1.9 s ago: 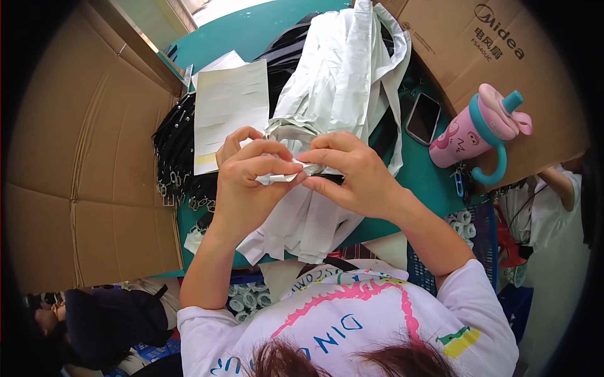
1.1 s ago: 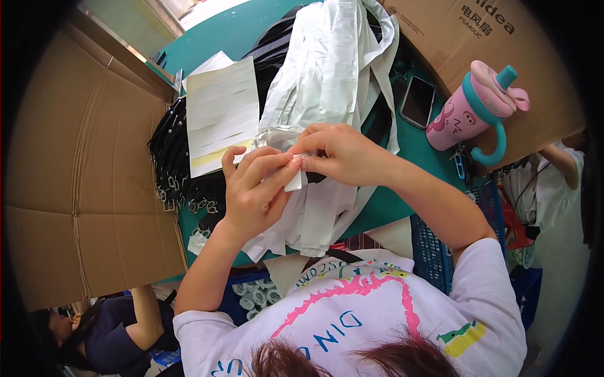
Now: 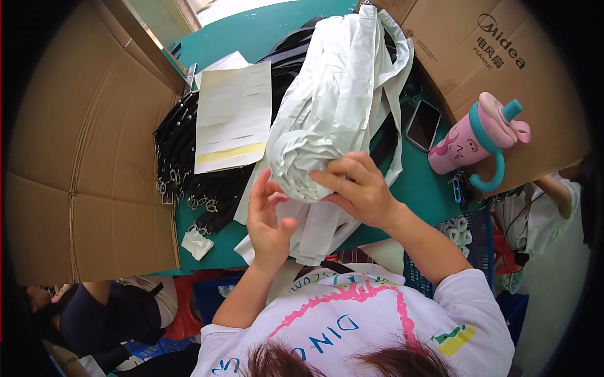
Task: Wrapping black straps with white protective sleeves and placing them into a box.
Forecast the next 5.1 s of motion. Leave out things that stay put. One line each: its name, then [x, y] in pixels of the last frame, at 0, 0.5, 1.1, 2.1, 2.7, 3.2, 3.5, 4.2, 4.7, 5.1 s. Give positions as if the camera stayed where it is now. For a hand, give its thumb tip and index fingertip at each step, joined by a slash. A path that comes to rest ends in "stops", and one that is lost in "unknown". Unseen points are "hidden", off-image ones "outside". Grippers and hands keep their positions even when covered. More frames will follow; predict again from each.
strap in white sleeve: [304, 164] [286, 192] [173, 197] stops
strap in white sleeve: hidden hidden hidden [322, 158] [362, 162] [374, 160] [380, 159] [374, 181] [354, 190] [372, 178]
left hand: [298, 219]/[270, 174] [274, 248]/[252, 222] [180, 205]/[167, 193] [274, 195]/[298, 176] [328, 219]/[356, 218] [349, 237]/[362, 234] [358, 219]/[364, 208] [372, 195]/[374, 201] [351, 176]/[364, 190] [349, 202]/[361, 182]
right hand: [328, 198]/[318, 175] [283, 252]/[278, 211] [306, 180]/[304, 174] [322, 166]/[318, 186] [359, 170]/[349, 174] [373, 149]/[357, 154] [377, 145]/[363, 146] [387, 188]/[374, 176] [363, 191]/[361, 183] [366, 183]/[355, 173]

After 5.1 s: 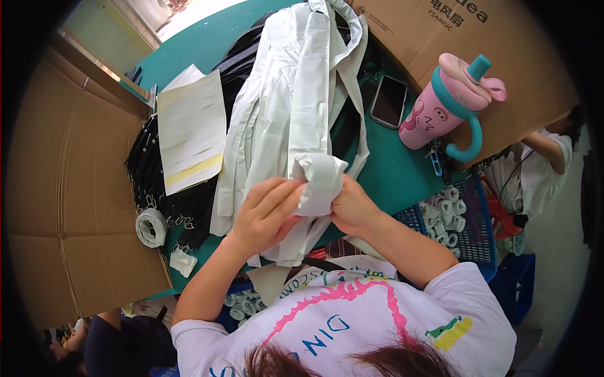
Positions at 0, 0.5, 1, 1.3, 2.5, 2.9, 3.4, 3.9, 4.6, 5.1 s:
strap in white sleeve: [315, 179] [320, 191] [320, 171] [325, 184] [280, 156] [269, 153] [287, 123] [172, 111] [180, 137] [183, 147]
white sticker strip: hidden hidden hidden hidden hidden hidden hidden hidden [89, 192] [182, 171]
left hand: [295, 210]/[299, 188] [316, 221]/[314, 211] [316, 202]/[311, 178] [323, 225]/[321, 209] [268, 144]/[277, 136] [257, 131]/[267, 130] [167, 169]/[168, 166] [181, 171]/[181, 165] [79, 197]/[81, 193] [174, 182]/[174, 179]
right hand: [310, 185]/[298, 177] [324, 182]/[306, 156] [316, 186]/[301, 177] [333, 170]/[311, 150] [291, 198]/[297, 156] [283, 179]/[273, 155] [307, 142]/[294, 130] [184, 129]/[184, 110] [195, 147]/[191, 145] [200, 162]/[194, 138]

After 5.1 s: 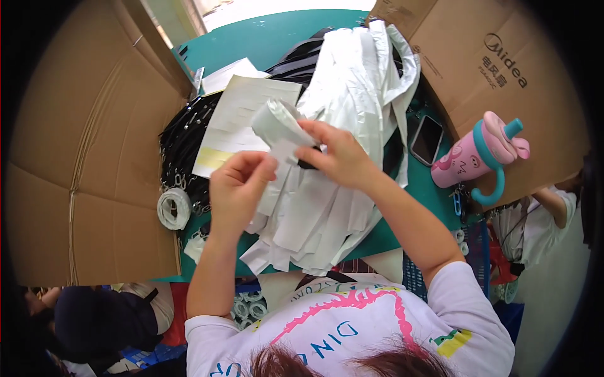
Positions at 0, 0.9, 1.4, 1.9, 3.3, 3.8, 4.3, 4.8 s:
strap in white sleeve: [283, 130] [375, 142] [363, 149] [344, 164] [361, 159] [387, 152] [356, 149] [181, 123]
white sticker strip: [281, 153] [352, 165] [366, 154] [346, 168] [368, 187] [368, 170] hidden hidden
left hand: [271, 161]/[268, 159] [343, 163]/[324, 155] [365, 190]/[353, 153] [351, 216]/[340, 148] [355, 193]/[343, 196] [364, 175]/[350, 162] [343, 190]/[336, 170] [184, 143]/[177, 135]
right hand: [300, 150]/[296, 126] [371, 166]/[374, 148] [374, 184]/[377, 161] [363, 196]/[373, 165] [381, 194]/[374, 169] [374, 179]/[374, 158] [351, 186]/[345, 170] [363, 160]/[361, 147]

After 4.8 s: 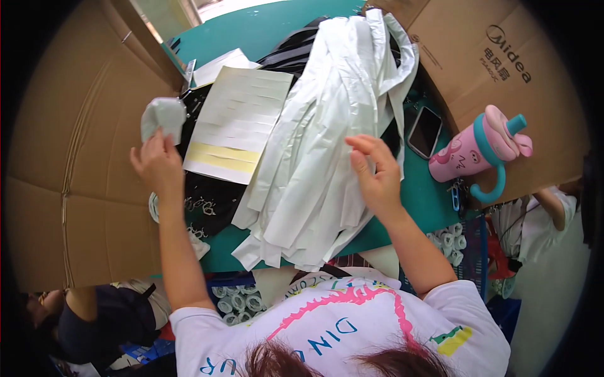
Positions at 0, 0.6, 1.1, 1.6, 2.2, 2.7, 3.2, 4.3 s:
strap in white sleeve: [163, 120] [165, 136] stops
strap in white sleeve: hidden [366, 154] [380, 177] [357, 189] [354, 216] [371, 204] [372, 220] [361, 236]
left hand: [167, 140]/[160, 132] [354, 195]/[380, 186] [383, 259]/[398, 252] [367, 207]/[367, 198] [369, 228]/[371, 220] [330, 203]/[317, 180] [350, 236]/[365, 231] [345, 257]/[348, 250]
right hand: [351, 155]/[349, 140] [386, 159]/[378, 163] [372, 151]/[359, 155] [362, 179]/[351, 176] [374, 244]/[361, 225] [365, 205]/[355, 193] [368, 207]/[344, 205] [371, 206]/[339, 191]

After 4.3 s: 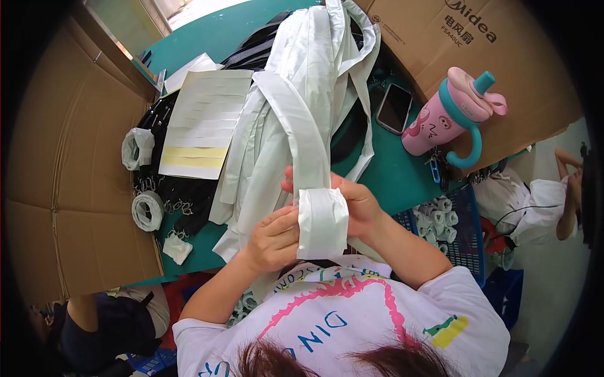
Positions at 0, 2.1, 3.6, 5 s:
strap in white sleeve: [321, 217] [268, 97] [252, 135] [273, 121]
left hand: [310, 242]/[310, 234] [189, 147]/[194, 136] [248, 165]/[236, 175] [293, 173]/[284, 141]
right hand: [325, 183]/[291, 172] [276, 100]/[269, 93] [266, 164]/[272, 151] [300, 169]/[293, 124]

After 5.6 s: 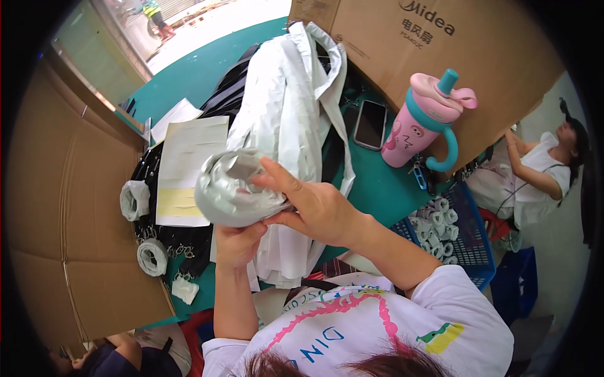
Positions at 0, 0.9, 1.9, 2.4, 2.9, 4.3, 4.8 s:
strap in white sleeve: [241, 187] [226, 208] [254, 143] [248, 161] [258, 178] [101, 204] [112, 201]
white sticker strip: hidden [240, 204] [258, 184] [261, 195] [266, 213] hidden hidden
left hand: [263, 231]/[246, 186] [258, 243]/[242, 198] [258, 211]/[266, 206] [248, 212]/[259, 221] [259, 216]/[255, 226] [103, 207]/[98, 210] [221, 240]/[211, 227]
right hand: [273, 220]/[266, 156] [263, 234]/[243, 208] [275, 185]/[269, 169] [270, 197]/[267, 180] [268, 218]/[267, 200] [232, 209]/[231, 188] [260, 194]/[260, 188]

